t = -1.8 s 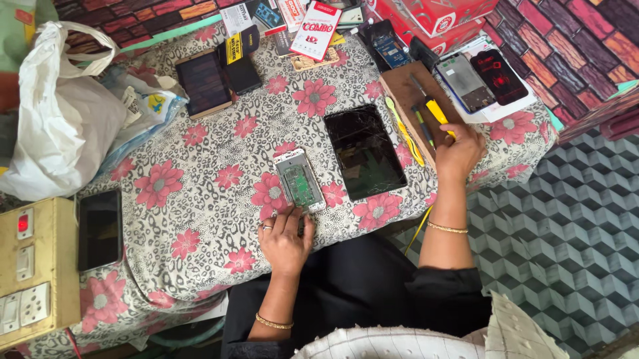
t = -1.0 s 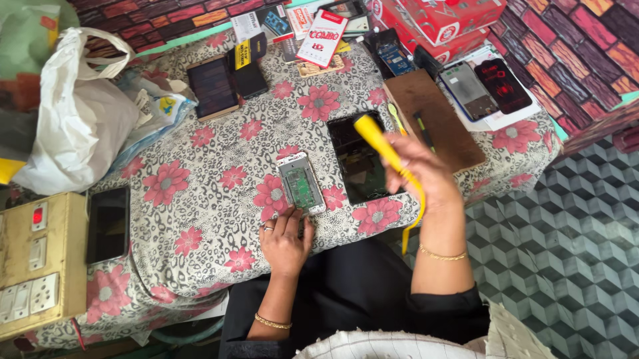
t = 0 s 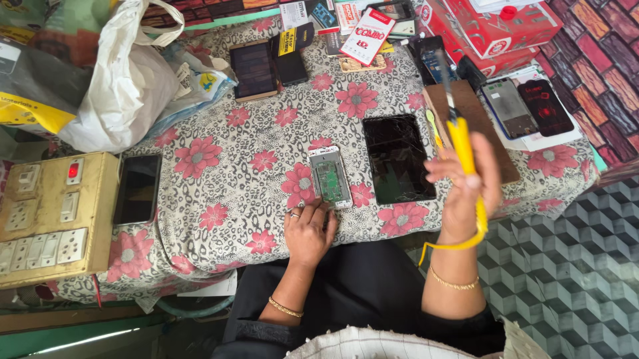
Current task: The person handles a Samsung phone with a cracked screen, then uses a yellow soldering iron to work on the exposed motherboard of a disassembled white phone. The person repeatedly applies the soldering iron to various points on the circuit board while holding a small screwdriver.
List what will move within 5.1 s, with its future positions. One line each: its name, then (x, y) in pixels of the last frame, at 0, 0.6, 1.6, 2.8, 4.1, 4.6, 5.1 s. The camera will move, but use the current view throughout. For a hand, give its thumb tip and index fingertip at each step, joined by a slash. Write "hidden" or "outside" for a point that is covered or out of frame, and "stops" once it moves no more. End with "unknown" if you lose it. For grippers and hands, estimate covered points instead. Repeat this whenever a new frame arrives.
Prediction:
yellow soldering iron: (460, 138) outside (591, 177) (375, 234) (335, 244) (418, 172) (403, 148)
small black and green screwdriver: (465, 146) (465, 146) (458, 139) (350, 217) (314, 206) (299, 201) (276, 194)
left hand: (331, 212)/(325, 203) (330, 211)/(319, 204) (453, 163)/(458, 154) (347, 222)/(346, 209) (333, 237)/(321, 225) (307, 217)/(306, 201) (278, 184)/(277, 189)
right hand: (474, 175)/(475, 148) outside (582, 187)/(599, 157) (372, 234)/(360, 221) (331, 269)/(334, 229) (404, 178)/(408, 162) (380, 154)/(387, 140)

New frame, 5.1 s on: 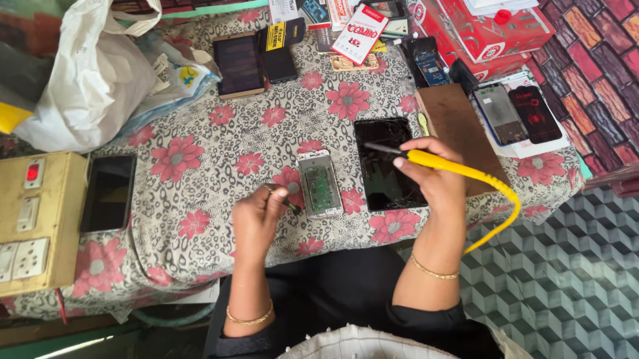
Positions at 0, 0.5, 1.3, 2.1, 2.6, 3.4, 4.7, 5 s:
yellow soldering iron: (422, 159) (385, 158) (402, 153) (387, 158) (385, 160) (395, 156) stops
small black and green screwdriver: (286, 202) (281, 177) (291, 197) (305, 198) stops
left hand: (287, 190)/(284, 194) (295, 191)/(291, 191) (283, 196)/(277, 187) (297, 198)/(293, 180) (297, 195)/(294, 179) stops
right hand: (397, 164)/(405, 149) (363, 159)/(370, 150) (381, 145)/(389, 144) (361, 157)/(367, 157) (359, 162)/(364, 162) (369, 151)/(375, 154) stops

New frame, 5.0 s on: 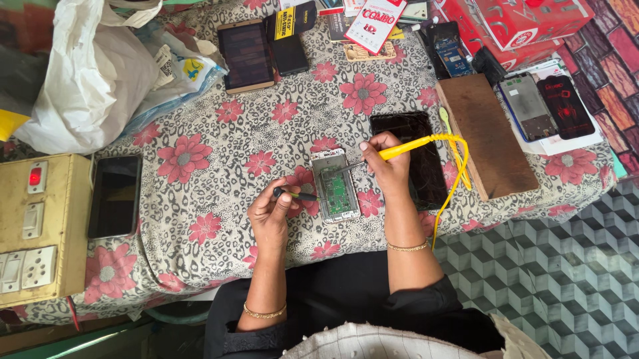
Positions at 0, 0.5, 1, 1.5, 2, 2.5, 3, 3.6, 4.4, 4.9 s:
yellow soldering iron: (389, 153) (389, 153) (385, 153) (386, 154) (385, 154) (376, 158) (381, 156) (388, 155) stops
right hand: (363, 145)/(369, 148) (363, 146)/(369, 149) (359, 148)/(365, 152) (358, 148)/(365, 150) (357, 149)/(363, 151) (349, 154)/(355, 156) (353, 149)/(360, 153) (361, 148)/(367, 151) (364, 144)/(371, 147) (366, 144)/(372, 148)

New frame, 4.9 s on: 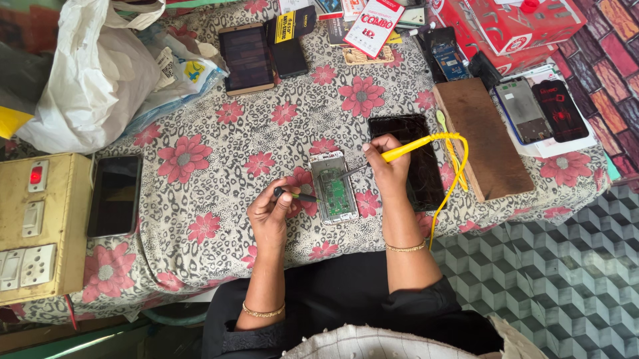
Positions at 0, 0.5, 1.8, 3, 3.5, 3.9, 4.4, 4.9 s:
yellow soldering iron: (391, 155) (384, 156) (379, 162) (371, 167) (371, 168) (372, 167) (375, 165) (378, 162)
right hand: (366, 146)/(372, 150) (358, 157)/(365, 162) (351, 166)/(359, 168) (343, 176)/(347, 172) (344, 175)/(349, 174) (345, 173)/(350, 171) (349, 169)/(354, 168) (351, 163)/(356, 163)

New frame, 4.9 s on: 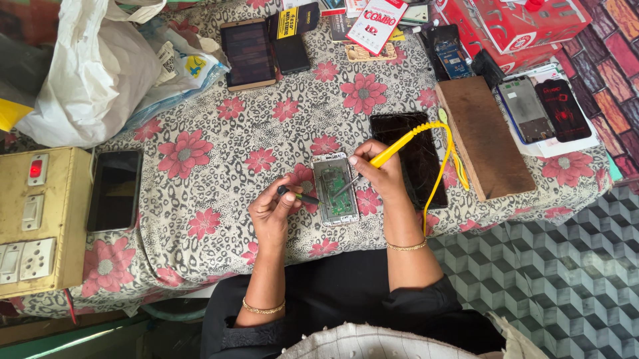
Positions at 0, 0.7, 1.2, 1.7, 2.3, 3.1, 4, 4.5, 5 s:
yellow soldering iron: (379, 160) (370, 164) (395, 156) (383, 160) (376, 162) stops
left hand: (293, 192)/(288, 179) (295, 195)/(291, 180) (297, 197)/(293, 181) (299, 197)/(296, 180) (302, 199)/(300, 184) (301, 200)/(300, 186) (303, 201)/(301, 185) (280, 195)/(277, 181) (298, 199)/(297, 184)
right hand: (352, 160)/(357, 161) (343, 170)/(349, 169) (367, 157)/(371, 159) (355, 162)/(362, 165) (349, 165)/(356, 166) stops

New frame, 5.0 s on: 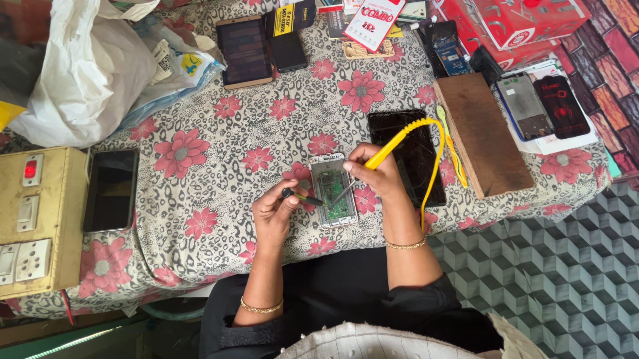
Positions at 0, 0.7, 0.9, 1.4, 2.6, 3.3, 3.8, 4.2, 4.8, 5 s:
yellow soldering iron: (374, 162) (385, 154) (378, 157) (383, 154) (361, 154) (365, 153) (378, 144) (368, 131) (374, 148) (370, 149)
small black and green screwdriver: (304, 197) (304, 196) (300, 200) (297, 195) (300, 195) (296, 193) (298, 198) (297, 197) (287, 189) (288, 189)
disassembled white phone with green circuit board: (333, 190) (333, 190) (333, 190) (333, 190) (333, 190) (333, 188) (333, 188) (323, 167) stops
left hand: (297, 198)/(296, 182) (299, 196)/(290, 181) (297, 197)/(281, 189) (290, 197)/(276, 191) (294, 196)/(281, 187) (289, 195)/(276, 187) (288, 193)/(276, 183) (285, 193)/(273, 184) (274, 190)/(259, 184) (275, 190)/(261, 184)
right hand: (348, 166)/(354, 167) (359, 145)/(367, 146) (353, 149)/(361, 146) (360, 154)/(369, 148) (343, 159)/(347, 150) (348, 155)/(353, 146) (366, 147)/(359, 141) (355, 130)/(352, 124) (363, 155)/(355, 148) (356, 156)/(349, 147)

